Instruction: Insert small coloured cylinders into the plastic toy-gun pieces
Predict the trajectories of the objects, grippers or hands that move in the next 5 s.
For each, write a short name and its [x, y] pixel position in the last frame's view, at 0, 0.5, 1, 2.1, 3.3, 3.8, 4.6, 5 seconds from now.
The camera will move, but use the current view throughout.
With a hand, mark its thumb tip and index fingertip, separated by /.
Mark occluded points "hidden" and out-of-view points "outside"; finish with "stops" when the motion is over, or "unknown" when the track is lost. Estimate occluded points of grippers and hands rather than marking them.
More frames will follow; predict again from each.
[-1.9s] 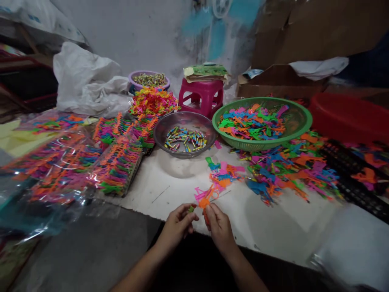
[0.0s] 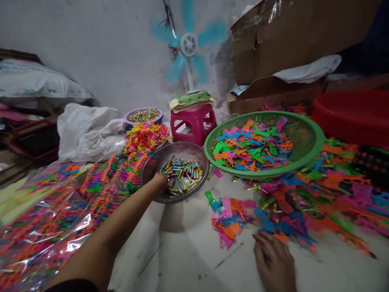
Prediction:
orange toy gun: hidden hidden hidden hidden hidden hidden [219, 248] [221, 257]
handful of coloured cylinders: hidden [163, 191] outside outside hidden hidden outside outside
left hand: [173, 184]/[173, 181] [173, 190]/[174, 189] [196, 275]/[200, 259] [198, 288]/[199, 268] unknown
right hand: [257, 243]/[253, 237] [259, 242]/[254, 236] [227, 278]/[220, 266] outside/[202, 286] outside outside [228, 250]/[231, 240] [221, 265]/[223, 254]

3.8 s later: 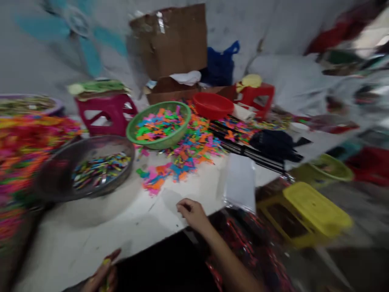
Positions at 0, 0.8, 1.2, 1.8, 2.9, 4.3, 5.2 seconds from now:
orange and blue toy gun: hidden hidden hidden hidden hidden [146, 186] [154, 192]
pink and orange toy gun: hidden hidden hidden hidden [157, 182] [132, 209] hidden
orange toy gun: hidden [147, 197] [149, 201] [141, 197] [178, 160] hidden hidden
handful of coloured cylinders: hidden [109, 245] [114, 241] [114, 239] [112, 241] [121, 229] [111, 257]
right hand: [179, 203]/[178, 206] [152, 194]/[154, 189] [149, 205]/[150, 199] [141, 200]/[144, 200] [174, 168]/[174, 173] [131, 221]/[136, 228] [156, 201]/[156, 196]

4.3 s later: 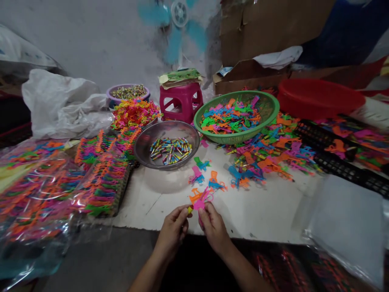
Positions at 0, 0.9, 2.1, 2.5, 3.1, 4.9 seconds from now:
orange and blue toy gun: [215, 181] [216, 188] hidden hidden [234, 218] hidden
handful of coloured cylinders: [189, 211] [177, 228] hidden hidden hidden hidden
left hand: [188, 208]/[193, 207] [186, 219]/[183, 207] unknown
right hand: [200, 210]/[202, 217] [216, 197]/[216, 192] outside [264, 249]/[249, 232] [226, 224]/[225, 234] unknown

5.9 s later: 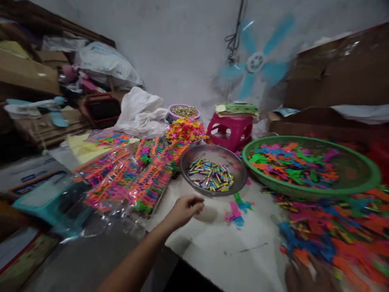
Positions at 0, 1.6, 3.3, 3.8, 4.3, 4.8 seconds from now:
handful of coloured cylinders: hidden [236, 275] hidden outside [133, 290] [194, 253]
left hand: [203, 202]/[205, 201] [248, 241]/[250, 255] unknown

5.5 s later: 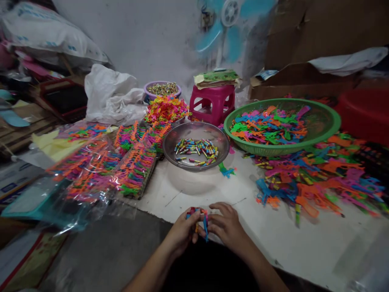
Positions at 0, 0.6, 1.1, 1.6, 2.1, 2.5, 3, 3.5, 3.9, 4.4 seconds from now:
green and blue toy gun: [227, 171] [227, 171] [227, 171] [227, 171] [227, 171] [227, 171] [218, 178] [214, 214] [207, 210] [218, 210]
pink and blue toy gun: [205, 223] [218, 210] [218, 211] [219, 212] [218, 215] [250, 194] hidden hidden hidden hidden
handful of coloured cylinders: [191, 213] [196, 223] [196, 220] [199, 223] [197, 227] [198, 222] [190, 216] [194, 215] [188, 216] [197, 220]
left hand: [201, 212]/[207, 215] [208, 222]/[205, 218] [206, 219]/[208, 217] [204, 218]/[210, 219] [211, 226]/[212, 229] [207, 218]/[208, 216] [198, 213]/[199, 214] [205, 212]/[206, 208] [200, 211]/[200, 211] [204, 216]/[208, 218]
right hand: [208, 225]/[205, 218] [219, 206]/[220, 213] [217, 209]/[218, 214] [219, 209]/[219, 216] [217, 215]/[217, 218] [251, 196]/[249, 200] [218, 183]/[217, 176] [225, 205]/[217, 202] [202, 223]/[199, 210] [213, 212]/[213, 222]

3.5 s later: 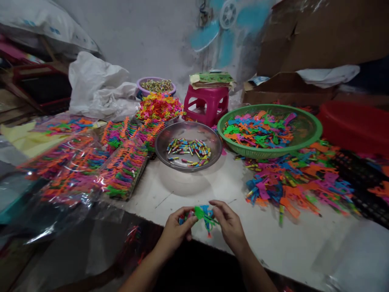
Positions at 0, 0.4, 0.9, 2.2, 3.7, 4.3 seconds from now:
green and blue toy gun: [205, 216] [198, 213] [211, 213] [253, 169] hidden hidden
handful of coloured cylinders: [185, 217] [179, 219] [188, 222] [182, 199] [202, 199] [197, 205]
left hand: [196, 214]/[197, 210] [192, 214]/[191, 213] [196, 219]/[199, 220] [181, 202]/[184, 194] [203, 200]/[206, 193] [206, 209]/[206, 209]
right hand: [216, 207]/[209, 204] [193, 226]/[191, 213] [204, 215]/[204, 225] [249, 175]/[250, 174] [213, 199]/[207, 198] [210, 206]/[203, 204]

